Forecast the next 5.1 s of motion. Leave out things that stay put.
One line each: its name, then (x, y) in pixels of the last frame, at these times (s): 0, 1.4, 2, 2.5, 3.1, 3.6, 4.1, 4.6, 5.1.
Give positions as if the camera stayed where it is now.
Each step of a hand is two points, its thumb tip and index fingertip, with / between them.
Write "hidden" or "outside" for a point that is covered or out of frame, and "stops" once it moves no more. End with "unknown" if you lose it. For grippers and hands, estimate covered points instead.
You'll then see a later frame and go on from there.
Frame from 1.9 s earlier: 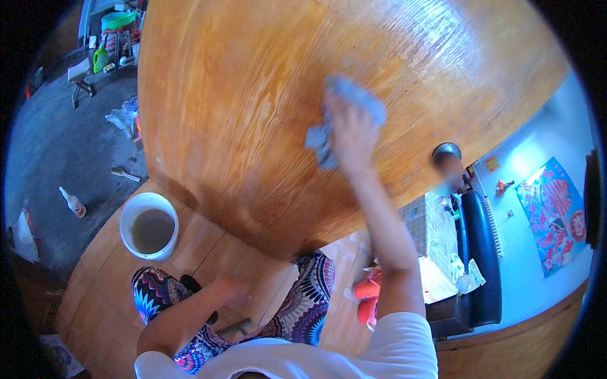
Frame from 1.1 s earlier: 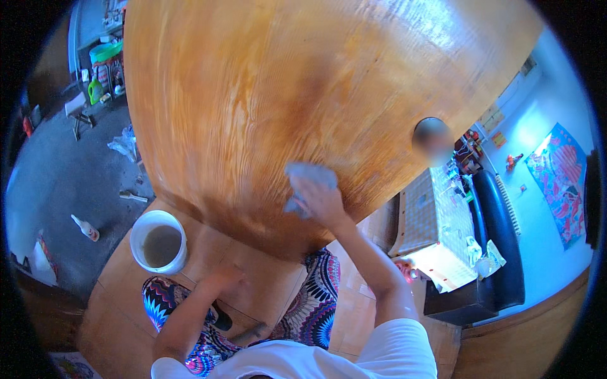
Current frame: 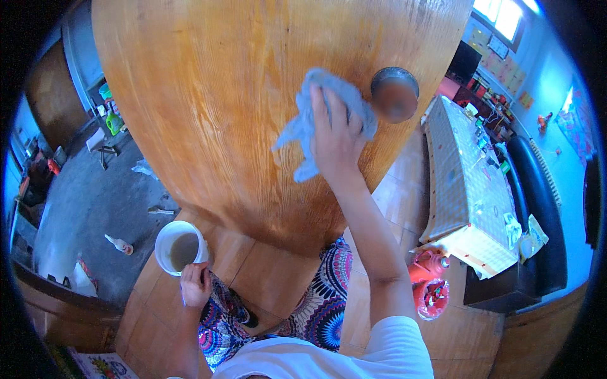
blue-gray cleaning cloth: (327, 116) (359, 155) (364, 135) (360, 163) (357, 179) (358, 194) (367, 129) (301, 97) (295, 172)
wooden door with round knob: (275, 114) (289, 123) (302, 109) (312, 110) (312, 110) (312, 110) (312, 110) (312, 110) (291, 116)
left hand: (205, 272)/(206, 267) (231, 264)/(232, 262) (308, 234)/(319, 217) (344, 196)/(343, 167) (336, 197)/(350, 178) (335, 207)/(346, 192) (348, 166)/(348, 134) (324, 97)/(294, 58) (309, 176)/(315, 151)
right hand: (319, 120)/(313, 90) (350, 161)/(348, 137) (352, 133)/(356, 107) (347, 176)/(348, 156) (350, 196)/(350, 177) (346, 208)/(355, 193) (358, 142)/(369, 124) (381, 173)/(403, 156) (392, 149)/(368, 143)

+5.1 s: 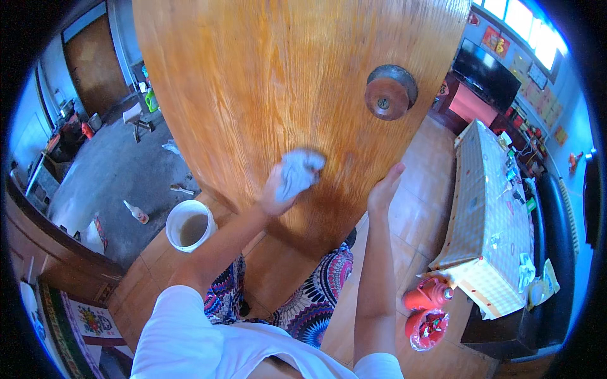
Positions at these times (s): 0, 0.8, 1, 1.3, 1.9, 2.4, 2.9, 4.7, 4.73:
blue-gray cleaning cloth: (300, 172) (298, 174) (310, 136) (343, 31) (302, 118) (304, 153) (314, 146) (298, 220) (298, 219)
wooden door with round knob: (294, 116) (291, 101) (296, 99) (296, 113) (287, 101) (275, 119) (267, 136) (277, 139) (278, 139)
left hand: (314, 178)/(321, 155) (314, 184)/(323, 167) (317, 150)/(334, 131) outside (311, 130)/(323, 111) (317, 169)/(327, 150) (334, 160)/(334, 132) (310, 231)/(316, 222) (310, 231)/(317, 221)
right hand: (402, 164)/(382, 156) (403, 170)/(389, 157) (405, 170)/(389, 157) (406, 172)/(388, 159) (402, 174)/(383, 162) (396, 180)/(378, 169) (394, 190)/(375, 174) (400, 190)/(391, 172) (400, 190)/(391, 172)

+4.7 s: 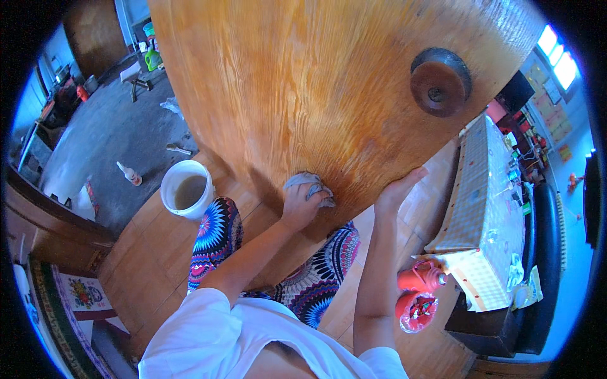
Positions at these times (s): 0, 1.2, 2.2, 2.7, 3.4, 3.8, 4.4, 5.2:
blue-gray cleaning cloth: (309, 188) (346, 168) (364, 91) (342, 137) (353, 71) (334, 151) (364, 131) (340, 152)
wooden door with round knob: (318, 99) (324, 72) (321, 75) (316, 76) (316, 90) (315, 82) (318, 82) (316, 77)
left hand: (321, 200)/(330, 191) (354, 185)/(368, 178) (376, 107)/(388, 86) (359, 155)/(373, 145) (364, 75)/(384, 56) (345, 166)/(354, 159) (374, 147)/(390, 136) (354, 167)/(365, 161)
right hand: (423, 171)/(412, 151) (421, 164)/(399, 145) (415, 160)/(400, 144) stops

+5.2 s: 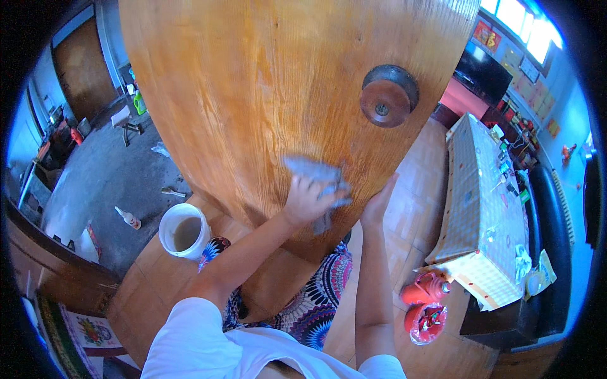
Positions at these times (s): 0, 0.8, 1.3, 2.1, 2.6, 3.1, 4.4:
blue-gray cleaning cloth: (319, 184) (325, 156) (325, 177) (287, 152) (313, 100) (318, 44) (335, 131)
wooden door with round knob: (289, 114) (297, 108) (297, 96) (293, 99) (298, 104) (298, 111) (303, 120)
left hand: (334, 196)/(343, 189) (337, 173)/(348, 165) (337, 187)/(347, 179) (303, 159)/(312, 152) (328, 105)/(338, 90) (330, 33)/(324, 3) (346, 140)/(357, 130)

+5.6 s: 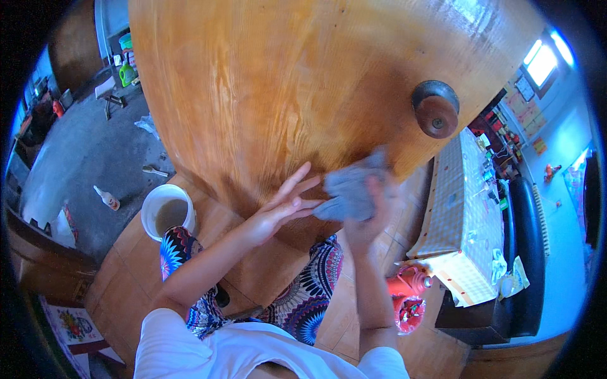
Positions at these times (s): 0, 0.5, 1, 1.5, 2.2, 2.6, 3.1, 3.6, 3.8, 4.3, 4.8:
blue-gray cleaning cloth: (353, 189) (335, 203) (338, 133) (359, 69) outside (315, 82) outside outside outside (257, 44) (233, 121)
left hand: (295, 195)/(304, 167) (232, 184)/(239, 177) (222, 189)/(228, 185) (211, 194)/(216, 191) (209, 196)/(214, 193) (217, 196)/(222, 193) (213, 199)/(218, 197) (213, 198)/(218, 195) (213, 200)/(218, 197) (211, 199)/(216, 196) (220, 201)/(223, 198)
right hand: (351, 197)/(367, 176) (334, 211)/(321, 203) (329, 143)/(313, 127) (359, 78)/(349, 48) unknown

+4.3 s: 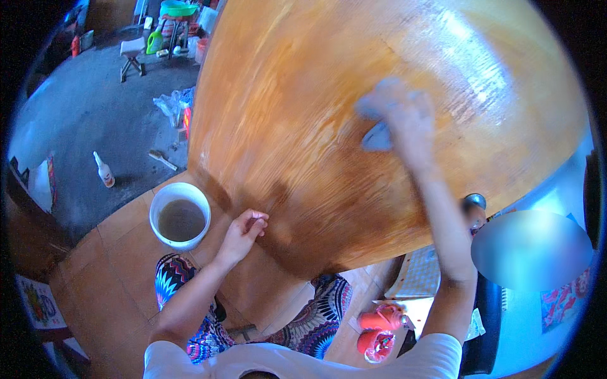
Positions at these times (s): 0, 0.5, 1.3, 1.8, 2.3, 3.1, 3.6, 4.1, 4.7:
blue-gray cleaning cloth: (384, 112) (310, 154) (323, 151) (403, 86) (456, 36) (476, 38) (331, 190) (338, 174) (415, 53)
left hand: (263, 220)/(267, 218) (269, 224)/(271, 221) (267, 224)/(269, 222) (275, 230)/(278, 228) (277, 228)/(279, 225) (277, 228)/(280, 225) (277, 231)/(277, 224) (351, 184)/(338, 151) (424, 80)/(434, 48)
right hand: (389, 114)/(378, 97) (304, 161)/(296, 151) (318, 163)/(308, 147) (389, 95)/(389, 77) (449, 51)/(446, 32) (469, 51)/(469, 32) (318, 196)/(313, 183) (401, 251)/(417, 233) (459, 229)/(450, 213)

